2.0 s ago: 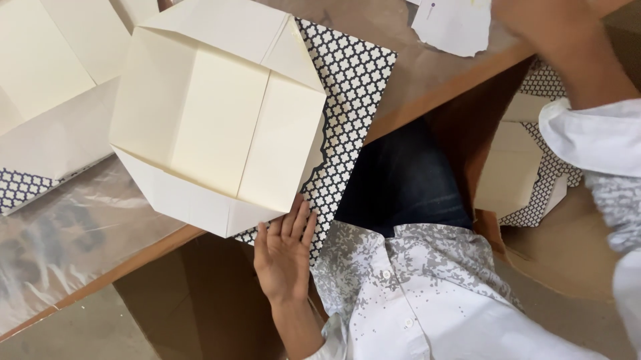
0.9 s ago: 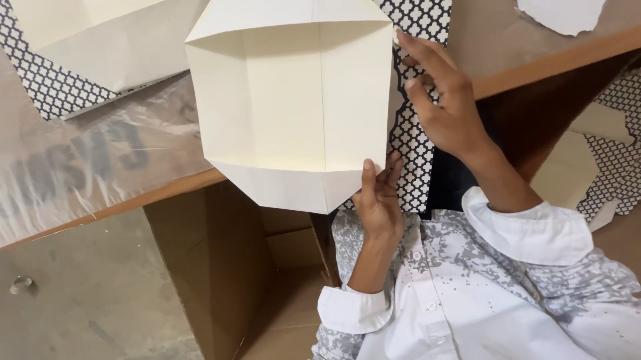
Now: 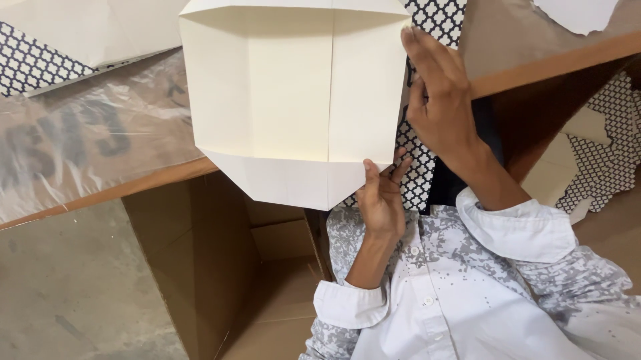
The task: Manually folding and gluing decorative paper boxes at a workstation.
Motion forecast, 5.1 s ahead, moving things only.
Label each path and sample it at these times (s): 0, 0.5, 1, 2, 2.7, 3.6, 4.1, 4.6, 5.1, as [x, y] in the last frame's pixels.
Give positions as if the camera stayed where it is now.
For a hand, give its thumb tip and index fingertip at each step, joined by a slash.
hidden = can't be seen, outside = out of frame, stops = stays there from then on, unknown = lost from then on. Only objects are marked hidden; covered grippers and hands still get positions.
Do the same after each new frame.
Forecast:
left hand: [365, 163]/[383, 145] [364, 161]/[375, 139] [367, 161]/[380, 141] [357, 160]/[390, 142] [360, 159]/[367, 140] stops
right hand: [425, 76]/[407, 31] [422, 110]/[402, 72] [413, 147]/[396, 112] [396, 178]/[387, 153] [429, 138]/[424, 108] [418, 134]/[388, 130] [434, 98]/[398, 91] [422, 149]/[390, 149] [424, 127]/[389, 119]

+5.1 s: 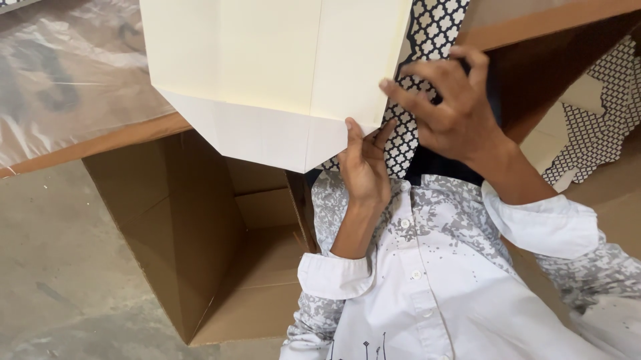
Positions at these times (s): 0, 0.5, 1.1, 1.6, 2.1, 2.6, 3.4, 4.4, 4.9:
cream paper box with navy patterned lid: [280, 48] [283, 37] [282, 32] [218, 17] outside outside outside outside outside
left hand: [347, 122]/[356, 100] [348, 122]/[354, 100] [346, 125]/[355, 102] [334, 147]/[352, 110] [507, 104]/[528, 38] [347, 124]/[332, 96] [348, 54]/[330, 61] [347, 62]/[342, 90] [337, 60]/[335, 90]
right hand: [423, 90]/[384, 79] [449, 37]/[409, 26] [434, 122]/[412, 111] outside outside outside outside [439, 46]/[414, 8] [429, 124]/[395, 113]

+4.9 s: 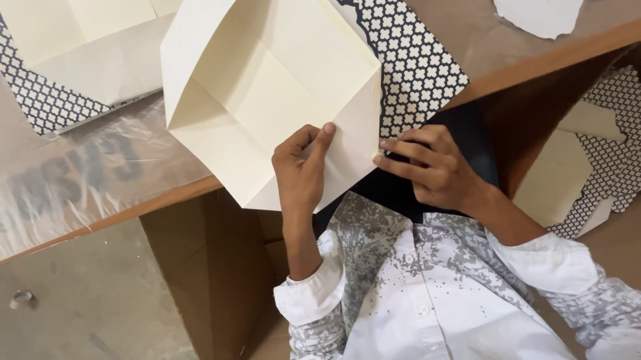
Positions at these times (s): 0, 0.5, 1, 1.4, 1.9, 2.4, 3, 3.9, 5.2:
cream paper box with navy patterned lid: [280, 92] [283, 88] [292, 71] [307, 87] [307, 90] [304, 92] [315, 70] [315, 87] [302, 97]
left hand: [329, 125]/[331, 147] [330, 127]/[333, 150] [342, 68]/[354, 78] [373, 82]/[359, 73] [388, 102]/[387, 103] [393, 100]/[387, 104] [407, 90]/[414, 101] [399, 93]/[412, 108] [384, 99]/[394, 118]
right hand: [414, 166]/[380, 160] [411, 108]/[370, 87] [445, 162]/[436, 150] [474, 110]/[480, 74] unknown

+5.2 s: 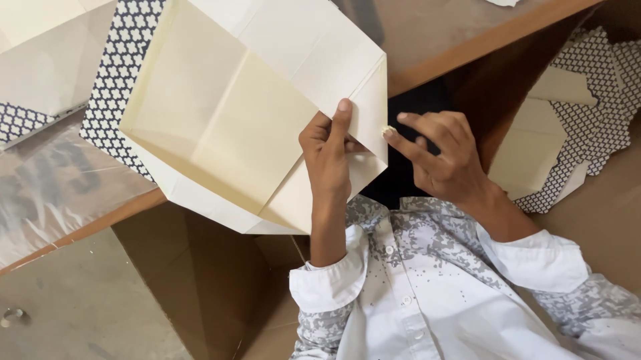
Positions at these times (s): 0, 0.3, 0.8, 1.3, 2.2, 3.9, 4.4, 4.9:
cream paper box with navy patterned lid: [250, 110] [241, 111] [241, 117] [241, 119] [244, 110] [275, 106] [300, 109] [303, 114]
left hand: [342, 102]/[357, 120] [340, 101]/[358, 117] [339, 104]/[358, 117] [339, 104]/[357, 120] [323, 136]/[335, 154] [271, 209]/[273, 195] [323, 213]/[318, 193] [321, 206]/[319, 191]
right hand: [419, 140]/[388, 134] [423, 143]/[393, 138] [414, 145]/[387, 140] [412, 168]/[378, 148] [398, 155]/[424, 106] [588, 90]/[598, 49] outside outside

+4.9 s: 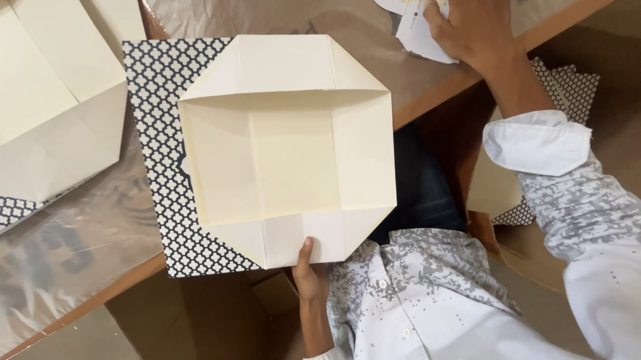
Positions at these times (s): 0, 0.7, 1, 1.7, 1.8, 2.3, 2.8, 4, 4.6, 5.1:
cream paper box with navy patterned lid: [280, 155] [275, 149] [281, 145] [277, 144] [275, 144] [264, 136] [262, 137] [262, 140] [264, 143] [259, 139]
left hand: [309, 240]/[305, 226] [310, 237]/[308, 224] [310, 240]/[309, 221] [303, 244]/[307, 226] [302, 244]/[305, 224] [280, 248]/[294, 227] [275, 242]/[285, 223] [271, 246]/[284, 227] [276, 247]/[284, 226] [267, 245]/[280, 223]
right hand: [436, 9]/[446, 6] [473, 32]/[470, 14] [426, 104]/[415, 76] [412, 105]/[395, 89] [412, 114]/[395, 97] [408, 165]/[385, 161] [407, 185]/[379, 195] [398, 172]/[373, 189] [416, 83]/[390, 75] [403, 188]/[380, 189]

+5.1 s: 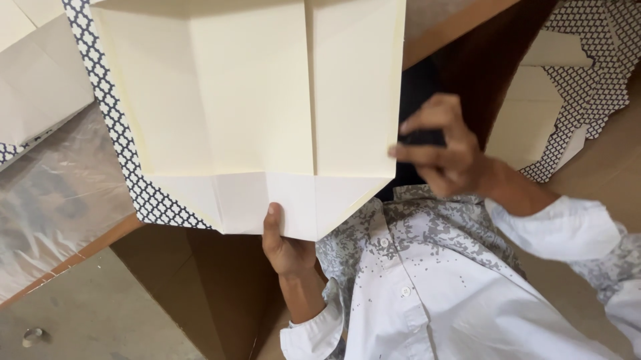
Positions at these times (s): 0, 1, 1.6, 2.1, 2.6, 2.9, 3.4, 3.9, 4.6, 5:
left hand: [270, 208]/[285, 185] [272, 172]/[265, 150] outside [225, 77]/[222, 72] [306, 10]/outside outside outside outside outside [453, 88]/[476, 90]
right hand: [421, 152]/[394, 152] [463, 159]/[497, 130] [439, 154]/[461, 123] [419, 87]/[440, 57] outside outside outside outside outside outside

